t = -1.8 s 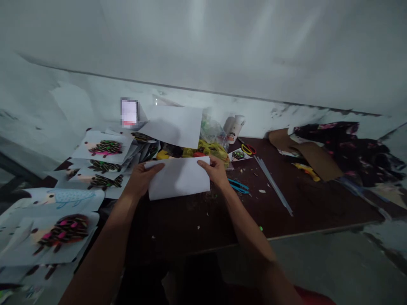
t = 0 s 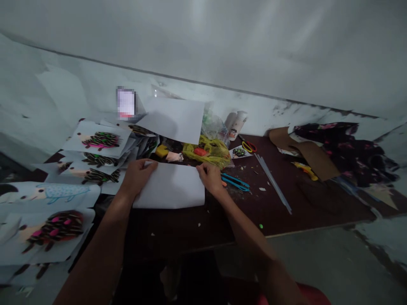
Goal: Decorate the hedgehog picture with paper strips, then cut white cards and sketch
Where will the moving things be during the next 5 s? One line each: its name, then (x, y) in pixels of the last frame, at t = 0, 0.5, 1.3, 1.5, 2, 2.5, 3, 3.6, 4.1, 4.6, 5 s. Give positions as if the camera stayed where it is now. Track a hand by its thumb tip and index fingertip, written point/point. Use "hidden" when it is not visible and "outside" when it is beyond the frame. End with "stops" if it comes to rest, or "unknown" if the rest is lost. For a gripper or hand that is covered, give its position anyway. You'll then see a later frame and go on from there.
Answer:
folded white paper: (170, 186) (177, 189) (171, 191) (172, 190) (178, 198) (171, 196) (165, 197) (169, 196) stops
right hand: (198, 165)/(197, 172) (195, 172)/(196, 174) (195, 173)/(197, 173) (196, 171)/(197, 173) (198, 162)/(201, 171) (194, 178)/(194, 179) (178, 178)/(177, 171) (172, 187)/(178, 171) (173, 186)/(178, 171) (171, 186)/(175, 171) (176, 185)/(177, 171)

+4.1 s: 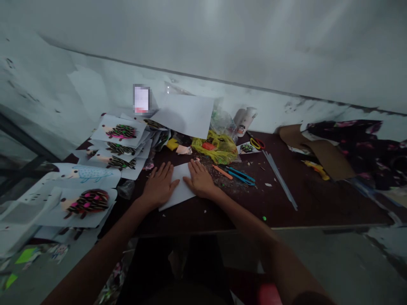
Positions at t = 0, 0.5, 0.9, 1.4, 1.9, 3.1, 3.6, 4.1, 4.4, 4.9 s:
folded white paper: (179, 185) (178, 185) (177, 184) (179, 184) (182, 185) (187, 149) (192, 143) (189, 159) (187, 166) (186, 178)
left hand: (176, 179)/(173, 166) (176, 178)/(173, 166) (188, 193)/(184, 175) (174, 168)/(172, 166) (178, 167)/(178, 164) (177, 152)/(175, 157) (180, 154)/(179, 154) (174, 165)/(169, 167) (170, 161)/(168, 164) (169, 166)/(170, 167)
right hand: (182, 177)/(187, 163) (180, 177)/(184, 163) (185, 175)/(186, 163) (192, 169)/(191, 160) (202, 162)/(201, 156) (195, 164)/(198, 173) (197, 159)/(198, 170) (206, 156)/(208, 160) (207, 171)/(211, 172) (212, 180)/(212, 187)

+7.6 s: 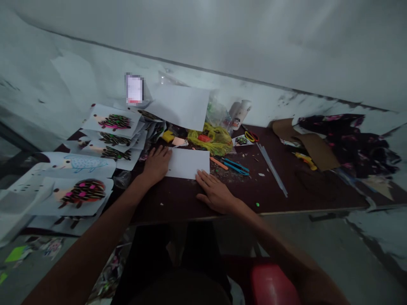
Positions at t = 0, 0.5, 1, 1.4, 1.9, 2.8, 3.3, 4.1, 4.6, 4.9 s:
left hand: (165, 160)/(173, 151) (181, 159)/(183, 151) (169, 156)/(171, 146) (171, 162)/(163, 149) (179, 169)/(178, 157) stops
right hand: (195, 196)/(194, 176) (190, 164)/(195, 153) (191, 164)/(198, 153) (191, 164)/(196, 153) (177, 157)/(176, 149) (185, 153)/(186, 144) (190, 143)/(192, 137) (201, 143)/(199, 145) (195, 132)/(192, 133) (197, 134)/(199, 130)

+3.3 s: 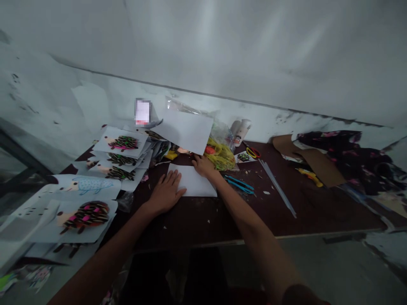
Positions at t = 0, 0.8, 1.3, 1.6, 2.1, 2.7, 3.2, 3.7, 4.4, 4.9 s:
folded white paper: (191, 181) (192, 181) (191, 181) (191, 181) (189, 181) (188, 181) (184, 178) (191, 178) (190, 181) (182, 171)
blue scissors: (239, 185) (239, 185) (239, 185) (239, 185) (239, 185) (239, 185) (239, 185) (239, 185) (236, 176) (224, 182)
left hand: (182, 188)/(180, 175) (182, 188)/(180, 175) (183, 188)/(180, 175) (183, 188)/(180, 175) (182, 187)/(177, 174) (180, 175)/(178, 166) (172, 170)/(169, 162) (176, 173)/(180, 171) (175, 169)/(177, 167) (165, 159)/(165, 159)
right hand: (193, 160)/(194, 154) (204, 161)/(201, 163) (198, 150)/(195, 150) (200, 152)/(201, 148) (194, 180)/(199, 170) (194, 181)/(198, 169) (195, 177)/(197, 166) (215, 173)/(212, 175) (235, 181)/(234, 176) (218, 180)/(218, 181)

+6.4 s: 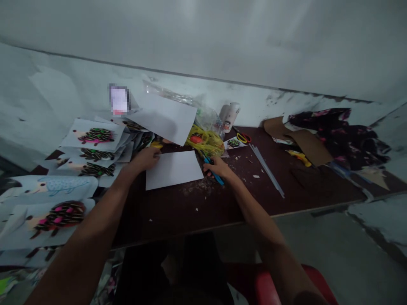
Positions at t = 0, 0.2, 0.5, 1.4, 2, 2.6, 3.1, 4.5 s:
folded white paper: (174, 169) (173, 171) (173, 169) (173, 170) (174, 170) (175, 167) (167, 165) (165, 165)
blue scissors: (211, 167) (209, 164) (206, 161) (208, 160) (205, 164) (205, 160) (202, 162) (208, 171)
left hand: (155, 156)/(160, 156) (165, 156)/(169, 151) (175, 163)/(175, 155) (165, 150)/(172, 149) (183, 169)/(179, 157) (164, 154)/(165, 148) (166, 152)/(173, 146) (185, 166)/(186, 157)
right hand: (203, 167)/(206, 165) (203, 165)/(204, 165) (204, 164)/(206, 165) (204, 165)/(206, 166) (200, 170)/(204, 169) (199, 163)/(203, 162) (203, 168)/(203, 161) (214, 176)/(205, 171)

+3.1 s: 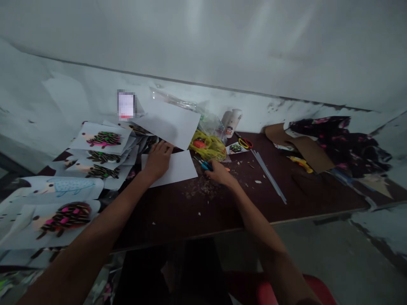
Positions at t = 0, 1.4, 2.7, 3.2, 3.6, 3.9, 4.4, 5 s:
blue scissors: (205, 166) (210, 176) (211, 178) (210, 179) (208, 179) (207, 179) (206, 180) (204, 181)
left hand: (170, 155)/(176, 150) (187, 170)/(189, 161) (189, 173)/(194, 170) (189, 173)/(195, 170) (189, 173)/(195, 171) (189, 173)/(195, 170) (185, 172)/(196, 170) (185, 170)/(195, 170)
right hand: (206, 172)/(205, 166) (216, 180)/(207, 175) (213, 182)/(207, 173) (212, 183)/(207, 174) (211, 182)/(206, 174) (210, 181)/(204, 173) (209, 183)/(204, 175) (206, 184)/(201, 175)

